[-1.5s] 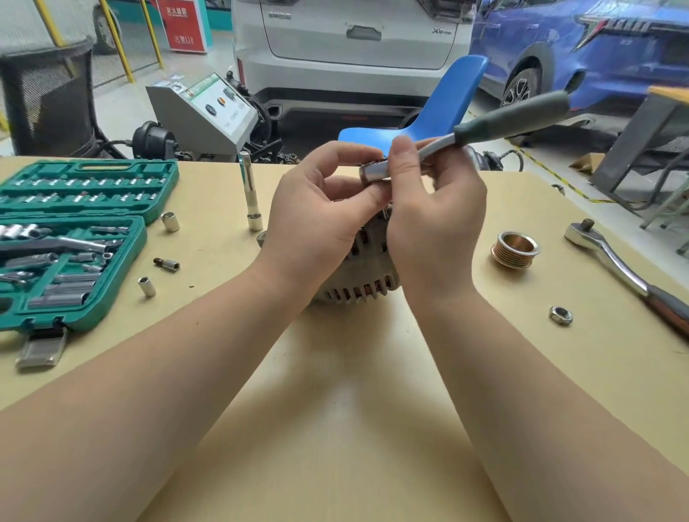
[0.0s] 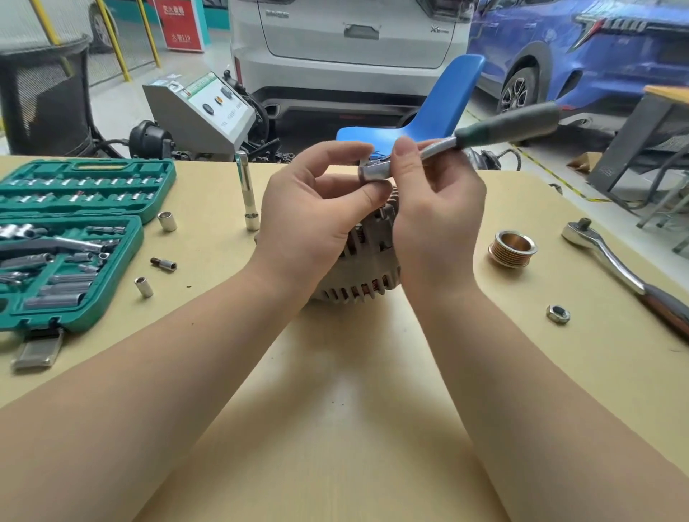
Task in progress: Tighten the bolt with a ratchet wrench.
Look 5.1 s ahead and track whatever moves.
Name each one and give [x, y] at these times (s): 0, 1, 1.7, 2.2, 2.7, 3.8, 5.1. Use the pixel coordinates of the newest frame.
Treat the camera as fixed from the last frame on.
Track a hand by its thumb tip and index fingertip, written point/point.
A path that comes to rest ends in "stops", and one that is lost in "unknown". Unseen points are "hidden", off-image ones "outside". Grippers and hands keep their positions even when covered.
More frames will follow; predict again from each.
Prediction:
small ratchet wrench with green and gray handle: [461, 139] [450, 138] [462, 151] [464, 148] [452, 140] [464, 145] [444, 140]
left hand: [387, 189]/[371, 158] [385, 189]/[369, 161] [384, 189]/[374, 172] [387, 188]/[372, 169] [381, 190]/[370, 171] [383, 189]/[373, 170] [382, 195]/[377, 166]

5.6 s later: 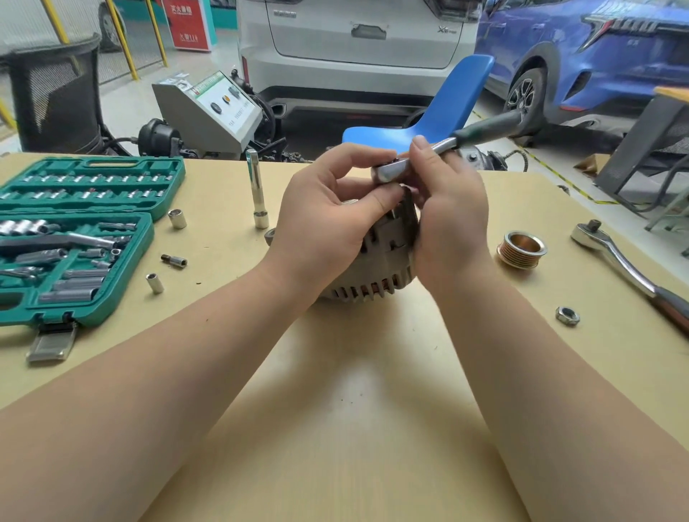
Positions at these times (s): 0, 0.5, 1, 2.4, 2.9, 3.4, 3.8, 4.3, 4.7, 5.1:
small ratchet wrench with green and gray handle: [456, 139] [459, 134] [465, 140] [456, 153] [473, 152] [476, 148] [462, 137] [456, 143] [443, 146] [471, 139]
left hand: [393, 194]/[389, 168] [397, 189]/[388, 169] [394, 191]/[393, 163] [391, 190]/[383, 179] [391, 189]/[389, 170] [390, 194]/[393, 167] [393, 193]/[393, 165] [393, 191]/[394, 159] stops
right hand: [418, 143]/[397, 157] [414, 142]/[396, 160] [416, 141]/[400, 155] [399, 156]/[398, 165] [412, 150]/[407, 163] [414, 150]/[405, 161] [412, 146]/[399, 161] [414, 149]/[395, 160] [409, 148]/[390, 161] [416, 144]/[402, 158]

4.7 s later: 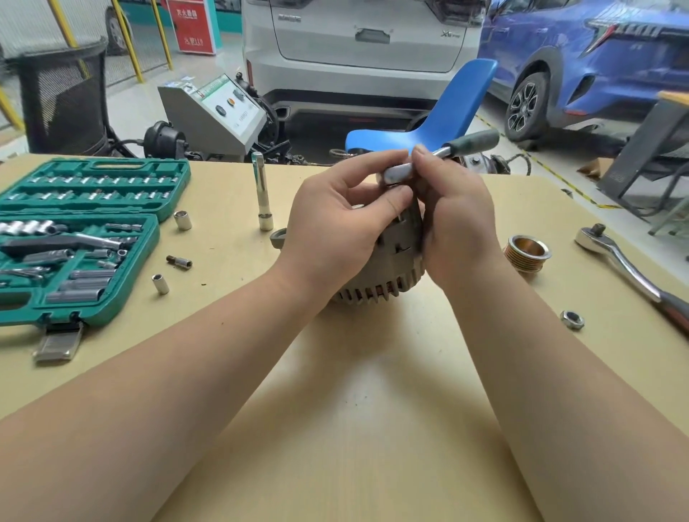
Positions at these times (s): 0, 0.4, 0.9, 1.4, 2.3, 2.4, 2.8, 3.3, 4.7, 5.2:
small ratchet wrench with green and gray handle: [449, 150] [477, 143] [477, 141] [477, 145] [483, 153] [480, 144] [480, 146] [484, 158] [479, 148] [478, 148]
right hand: [415, 152]/[396, 164] [421, 147]/[408, 161] [422, 146]/[407, 161] [418, 152]/[411, 162] stops

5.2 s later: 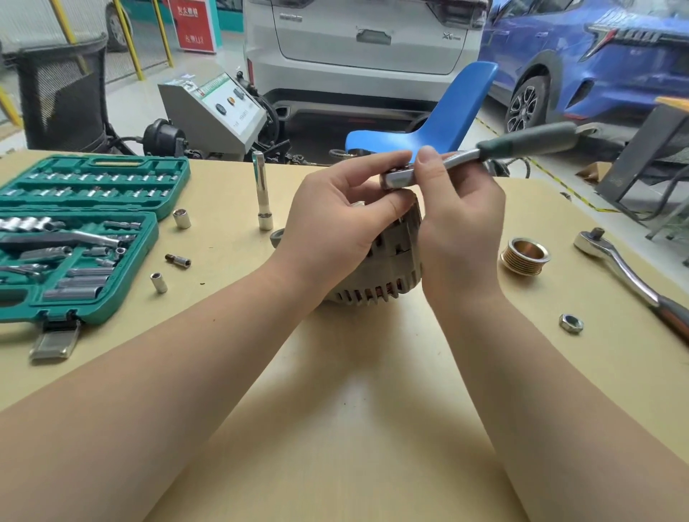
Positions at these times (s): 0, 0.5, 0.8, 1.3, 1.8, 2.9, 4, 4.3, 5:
small ratchet wrench with green and gray handle: [481, 151] [474, 154] [476, 148] [477, 144] [473, 149] [458, 147] [490, 160] [452, 151] [485, 163]
left hand: [404, 196]/[404, 158] [403, 198]/[400, 160] [404, 203]/[401, 174] [402, 202]/[400, 170] [403, 200]/[401, 171] [400, 197]/[399, 168] [405, 198]/[405, 166] [399, 197]/[403, 158] [400, 199]/[405, 167]
right hand: [429, 152]/[413, 167] [429, 153]/[408, 166] [425, 152]/[410, 166] [424, 151]/[409, 167] [422, 152]/[407, 167] [419, 152]/[395, 166] [428, 159]/[413, 170] [416, 154]/[393, 166] [425, 156]/[419, 168]

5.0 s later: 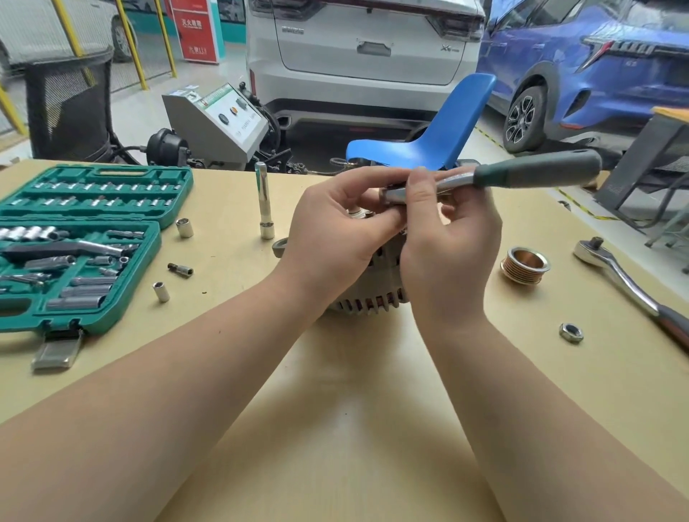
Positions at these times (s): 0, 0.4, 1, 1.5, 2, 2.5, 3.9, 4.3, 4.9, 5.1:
small ratchet wrench with green and gray handle: [483, 175] [476, 164] [487, 174] [492, 184] [481, 180] [488, 174] [482, 167] [467, 165] [480, 169] [449, 164]
right hand: [425, 169]/[419, 180] [428, 166]/[409, 177] [430, 173]/[416, 182] [432, 173]/[418, 179] [424, 173]/[419, 182] [430, 171]/[417, 184] [422, 169]/[411, 182] [425, 168]/[404, 182] [420, 168]/[417, 179] [420, 167]/[396, 179]

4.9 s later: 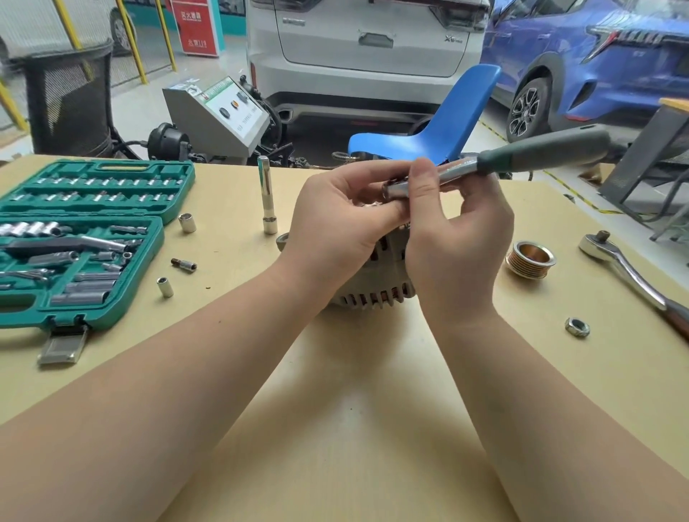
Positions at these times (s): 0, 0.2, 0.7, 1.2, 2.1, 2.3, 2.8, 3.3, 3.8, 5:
small ratchet wrench with green and gray handle: [488, 161] [456, 156] [449, 160] [479, 159] [472, 152] [481, 153] [383, 215] [487, 162] [445, 198] [491, 163]
left hand: [409, 206]/[410, 171] [409, 202]/[404, 164] [407, 204]/[404, 167] [360, 174]/[375, 163] [395, 176]/[392, 193] [403, 177]/[397, 194] [374, 174]/[391, 181] [408, 208]/[405, 177] [408, 208]/[404, 184] [413, 207]/[408, 184]
right hand: [426, 160]/[424, 172] [425, 160]/[401, 173] [421, 161]/[394, 175] [431, 156]/[417, 170] [422, 161]/[407, 170] [426, 160]/[413, 171] [391, 204]/[394, 190] [429, 169]/[416, 173] [408, 185]/[411, 192] [432, 164]/[419, 170]

